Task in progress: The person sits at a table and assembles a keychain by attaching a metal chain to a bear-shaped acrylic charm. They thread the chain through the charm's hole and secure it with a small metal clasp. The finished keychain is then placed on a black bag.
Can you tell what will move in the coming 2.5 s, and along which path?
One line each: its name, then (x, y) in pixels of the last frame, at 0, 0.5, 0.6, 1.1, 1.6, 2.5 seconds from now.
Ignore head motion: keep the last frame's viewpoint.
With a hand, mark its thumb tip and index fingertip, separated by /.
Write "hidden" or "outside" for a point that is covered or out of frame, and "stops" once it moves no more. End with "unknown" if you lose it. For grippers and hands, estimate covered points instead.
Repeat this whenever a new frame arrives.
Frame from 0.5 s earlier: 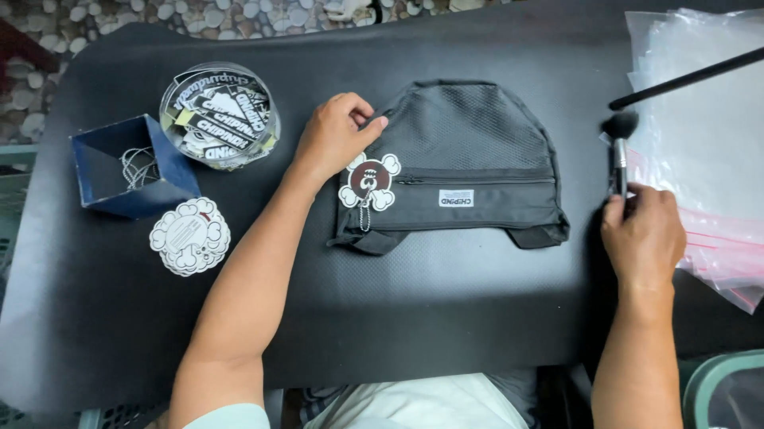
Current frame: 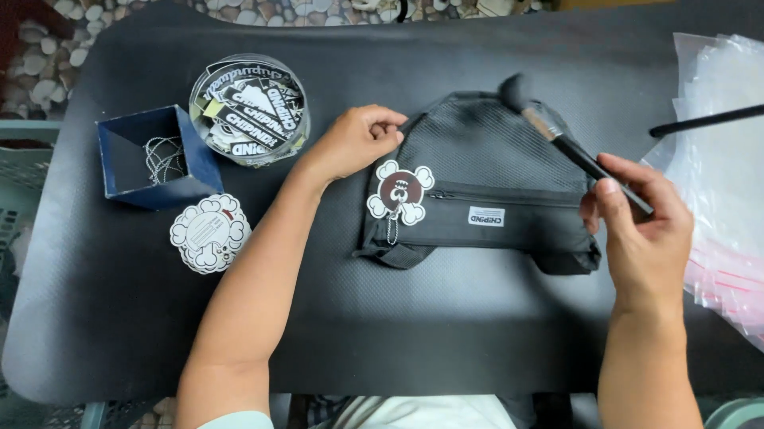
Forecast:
black makeup brush with silver ferrule: (575, 150) (585, 84) (530, 128) (569, 139) (572, 203) (575, 145)
right hand: (604, 179)/(604, 162) (617, 88)/(611, 89) (568, 109)/(557, 118) (612, 110)/(600, 126) (605, 224)/(592, 229) (585, 165)/(582, 148)

